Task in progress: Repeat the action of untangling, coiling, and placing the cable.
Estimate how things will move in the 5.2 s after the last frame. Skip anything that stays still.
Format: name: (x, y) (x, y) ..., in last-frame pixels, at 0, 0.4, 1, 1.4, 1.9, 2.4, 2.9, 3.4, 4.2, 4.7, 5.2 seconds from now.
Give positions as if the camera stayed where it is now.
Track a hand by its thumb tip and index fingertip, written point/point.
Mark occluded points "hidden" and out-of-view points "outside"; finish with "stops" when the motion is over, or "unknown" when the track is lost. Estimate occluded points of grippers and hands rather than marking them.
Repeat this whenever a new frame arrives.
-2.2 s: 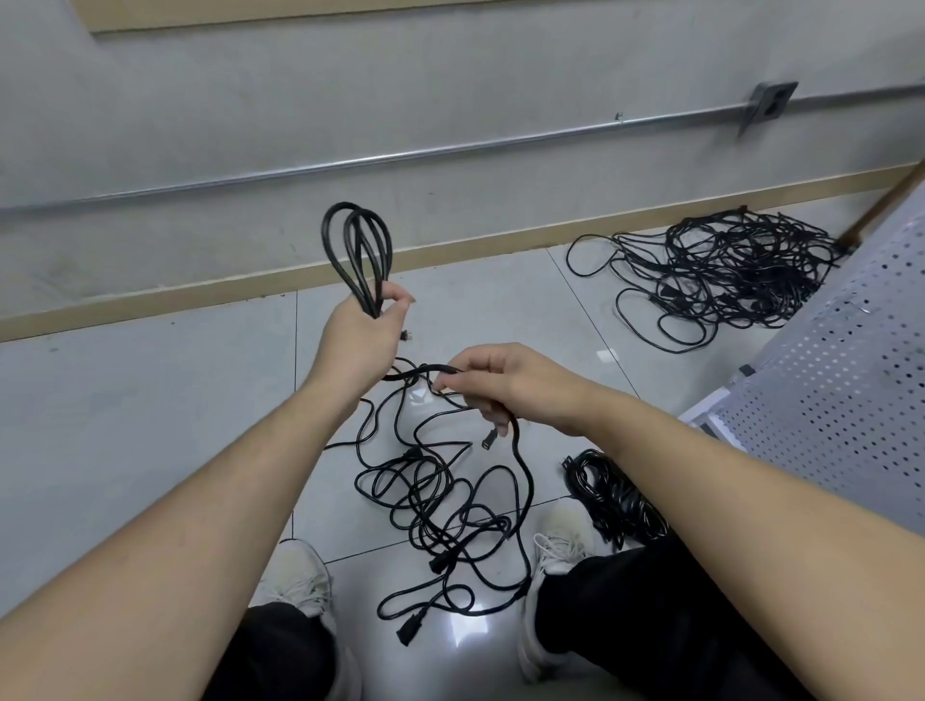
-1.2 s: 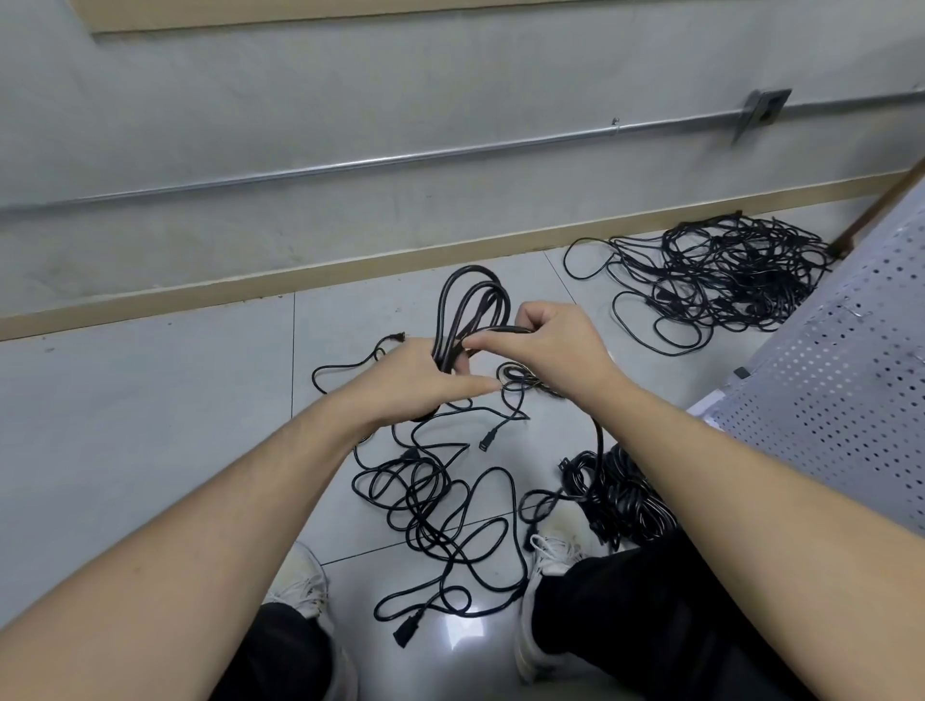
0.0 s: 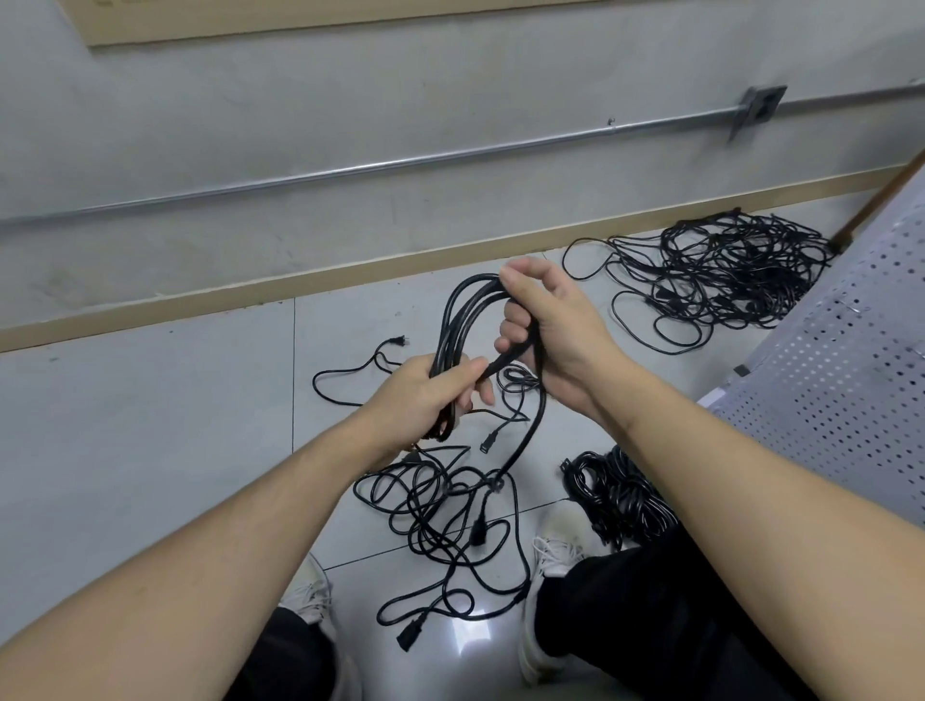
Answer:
black power cable: (465, 347) (498, 363) (472, 348) (397, 330) (357, 299) (468, 358) (441, 338) (425, 337) (459, 344) (463, 341) (464, 355)
left hand: (487, 358)/(464, 404) (532, 382)/(550, 408) (493, 353)/(525, 341) (416, 309)/(432, 285) (386, 308)/(409, 303) (495, 423)/(478, 412) (460, 346)/(457, 380) (430, 323)/(444, 380) (467, 338)/(469, 403) (486, 336)/(453, 390) (499, 391)/(480, 374)
right hand: (499, 275)/(509, 273) (536, 265)/(562, 274) (520, 277)/(477, 311) (439, 358)/(438, 414) (449, 394)/(472, 408) (458, 400)/(482, 380) (456, 355)/(483, 391) (513, 292)/(500, 294) (539, 286)/(523, 306) (513, 267)/(495, 338) (515, 268)/(501, 315)

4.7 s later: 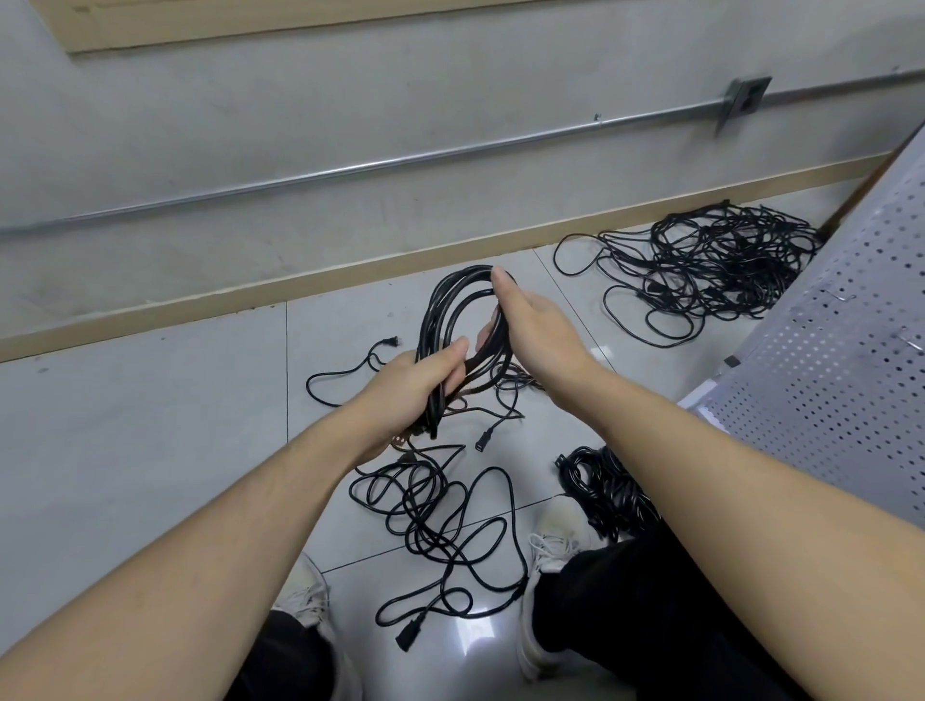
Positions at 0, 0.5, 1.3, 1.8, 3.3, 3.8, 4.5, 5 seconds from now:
black power cable: (448, 340) (451, 354) (395, 304) (476, 408) (471, 391) (414, 359) (420, 337) (443, 400)
left hand: (471, 334)/(440, 389) (486, 389)/(466, 373) (414, 318)/(404, 299) (463, 470)/(464, 446) (470, 376)/(437, 398) (394, 325)/(389, 367) (383, 308)/(396, 302) (409, 369)/(406, 402)
right hand: (496, 265)/(481, 336) (499, 266)/(486, 313) (439, 365)/(443, 380) (554, 251)/(536, 288) (473, 386)/(463, 394) (429, 376)/(428, 371) (453, 375)/(449, 386) (458, 399)/(478, 377)

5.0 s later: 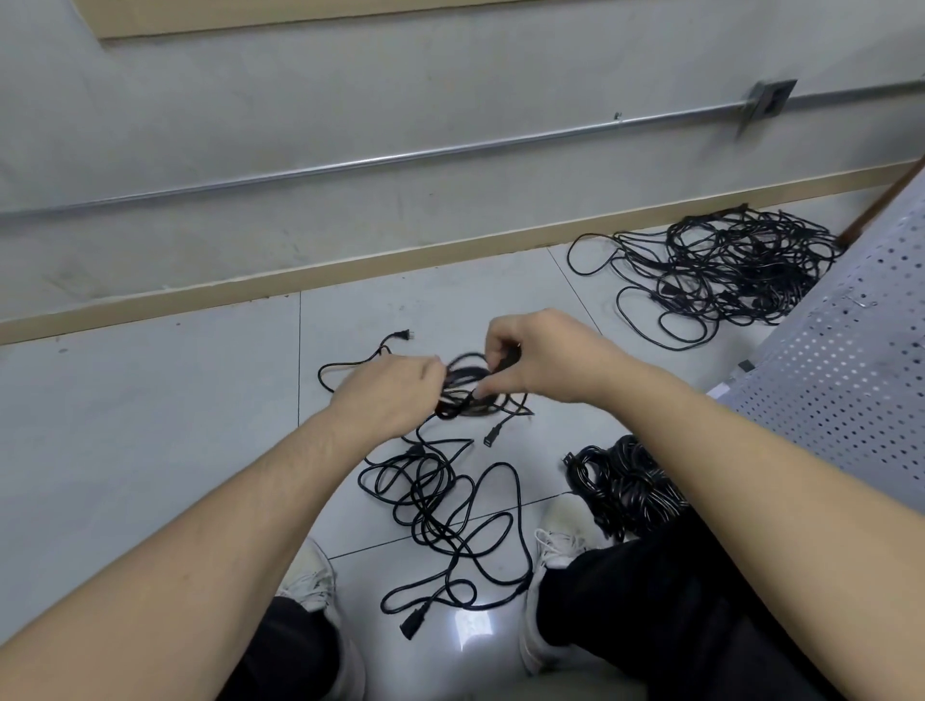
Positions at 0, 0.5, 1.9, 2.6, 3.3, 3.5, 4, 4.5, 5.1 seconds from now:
black power cable: (460, 390) (507, 397) (461, 414) (461, 415) (533, 364) (568, 389) (591, 446) (593, 444) (583, 451)
left hand: (427, 359)/(422, 391) (493, 364)/(456, 406) (476, 326)/(483, 350) (471, 360)/(469, 339) (573, 371)/(553, 331) (599, 391)/(573, 368) (597, 429)/(595, 431) (593, 449)/(587, 460) (524, 434)/(521, 427)
right hand: (475, 389)/(496, 368) (473, 355)/(490, 314) (464, 323)/(449, 344) (478, 356)/(451, 339) (542, 294)/(554, 310) (580, 328)/(584, 319) (645, 400)/(639, 406) (612, 408)/(609, 413) (554, 424)/(550, 420)

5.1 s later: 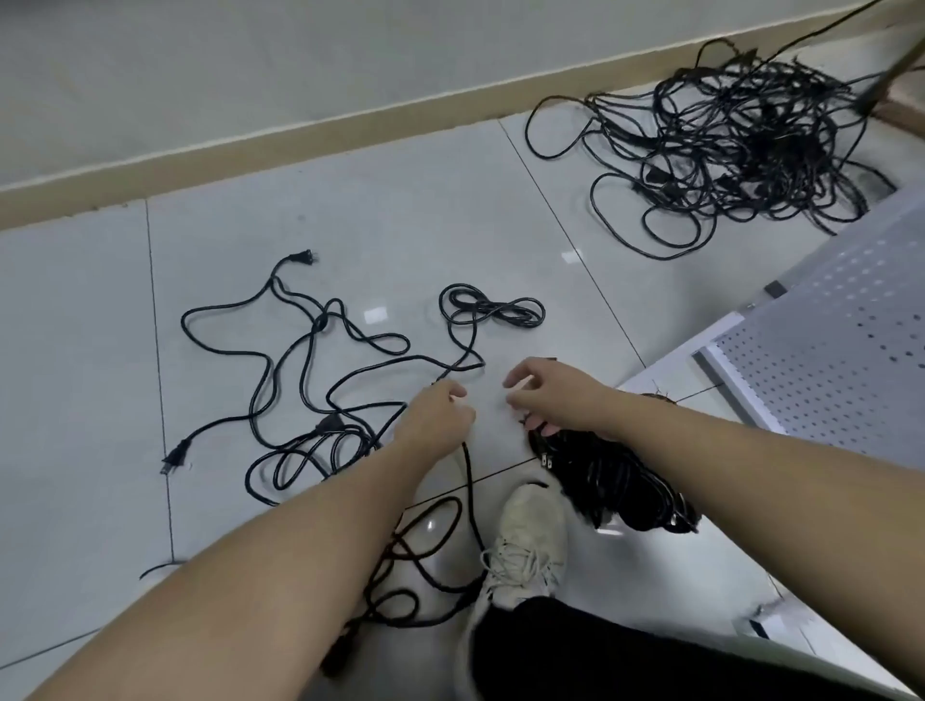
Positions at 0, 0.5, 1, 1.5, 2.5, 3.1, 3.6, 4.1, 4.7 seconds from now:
black power cable: (465, 344) (462, 358) (443, 305) (333, 378) outside (88, 419) (178, 462) (285, 352) (162, 495)
left hand: (470, 406)/(466, 392) (454, 396)/(447, 381) (427, 320)/(444, 308) (329, 361)/(372, 406) outside unknown
right hand: (510, 394)/(505, 387) (464, 390)/(457, 372) (440, 290)/(462, 324) (373, 180)/(289, 231) outside outside/(52, 536) outside (254, 424)/(296, 497) outside

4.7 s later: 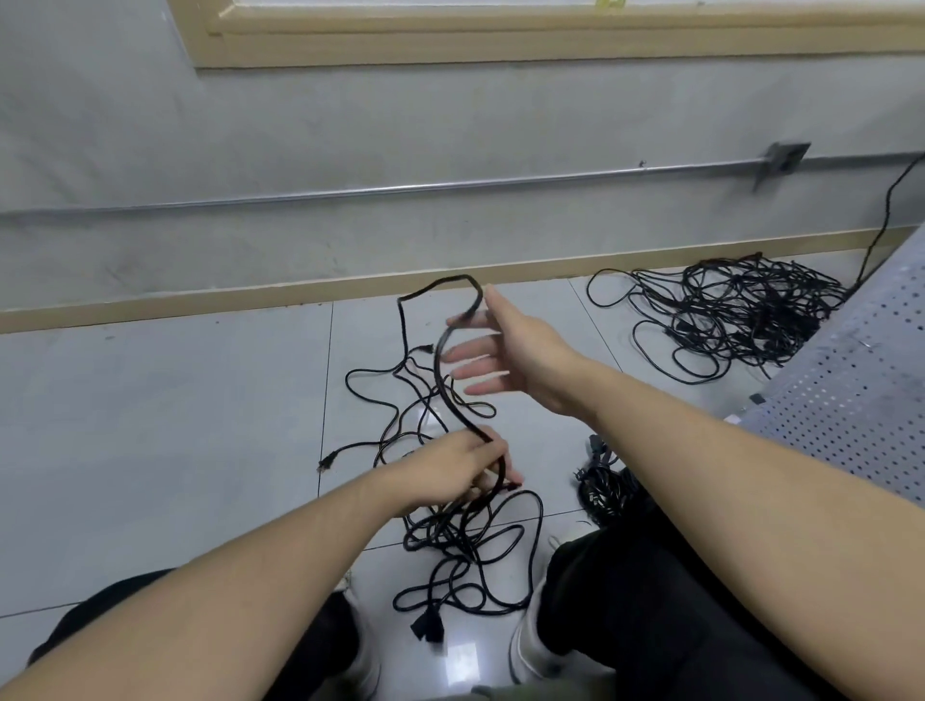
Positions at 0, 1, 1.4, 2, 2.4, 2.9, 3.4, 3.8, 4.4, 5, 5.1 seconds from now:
black power cable: (448, 397) (464, 380) (475, 368) (481, 356) (500, 358) (537, 413) (500, 386) (480, 393) (496, 400) (507, 395) (507, 396)
left hand: (498, 445)/(500, 474) (386, 377)/(401, 386) (442, 417)/(462, 405) (405, 355)/(417, 376) (373, 324)/(374, 333) (477, 371)/(474, 384) (484, 359)/(499, 374) (489, 422)/(471, 409) (490, 394)/(474, 423) (517, 378)/(519, 407) (518, 382)/(532, 406)
right hand: (481, 296)/(449, 331) (541, 311)/(511, 322) (519, 291)/(488, 294) (492, 313)/(465, 322) (506, 335)/(489, 359) (456, 341)/(486, 366) (496, 280)/(484, 302) (495, 290)/(500, 323) (513, 346)/(515, 370) (538, 294)/(537, 315) (539, 293)/(538, 315)

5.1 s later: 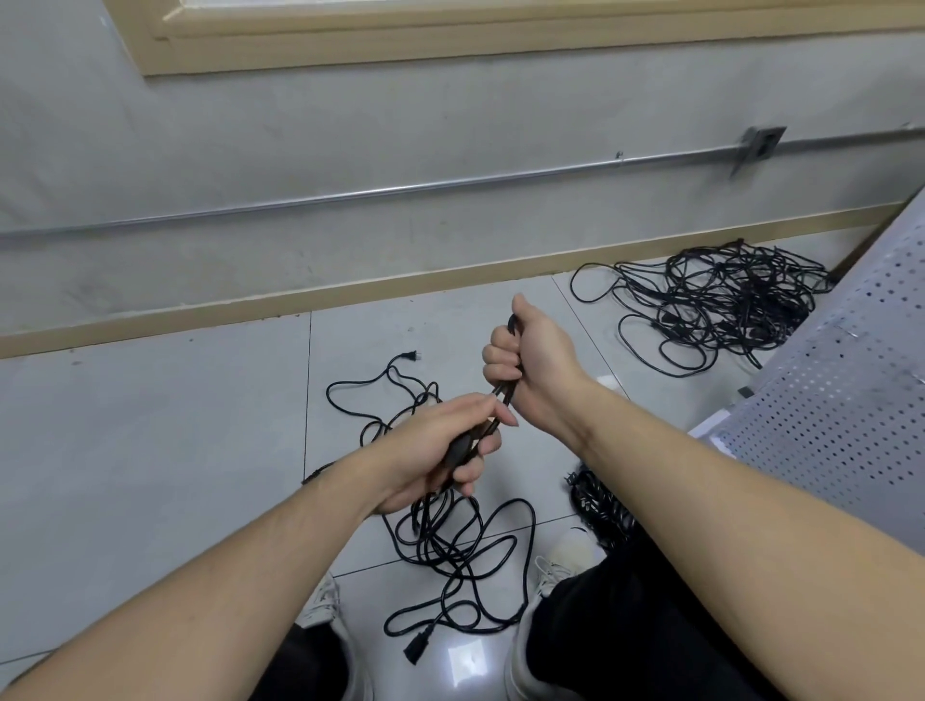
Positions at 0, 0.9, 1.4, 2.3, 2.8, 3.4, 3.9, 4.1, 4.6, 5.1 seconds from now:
black power cable: (484, 416) (381, 394) (403, 399) (476, 390) (470, 389) (477, 392) (484, 399) (449, 374) (395, 367) (397, 386)
left hand: (494, 401)/(510, 427) (371, 329)/(385, 318) (358, 334)/(373, 331) (476, 401)/(472, 421) (474, 386)/(460, 417) (495, 398)/(494, 413) (503, 426)/(527, 427) (471, 374)/(491, 367) (392, 332)/(405, 314) (385, 356)/(403, 351)
right hand: (513, 303)/(513, 327) (407, 441)/(442, 450) (465, 369)/(462, 378) (481, 320)/(482, 343) (486, 315)/(506, 315) (511, 303)/(519, 336) (522, 299)/(518, 340) (497, 335)/(458, 358) (415, 452)/(441, 461) (462, 372)/(458, 388)

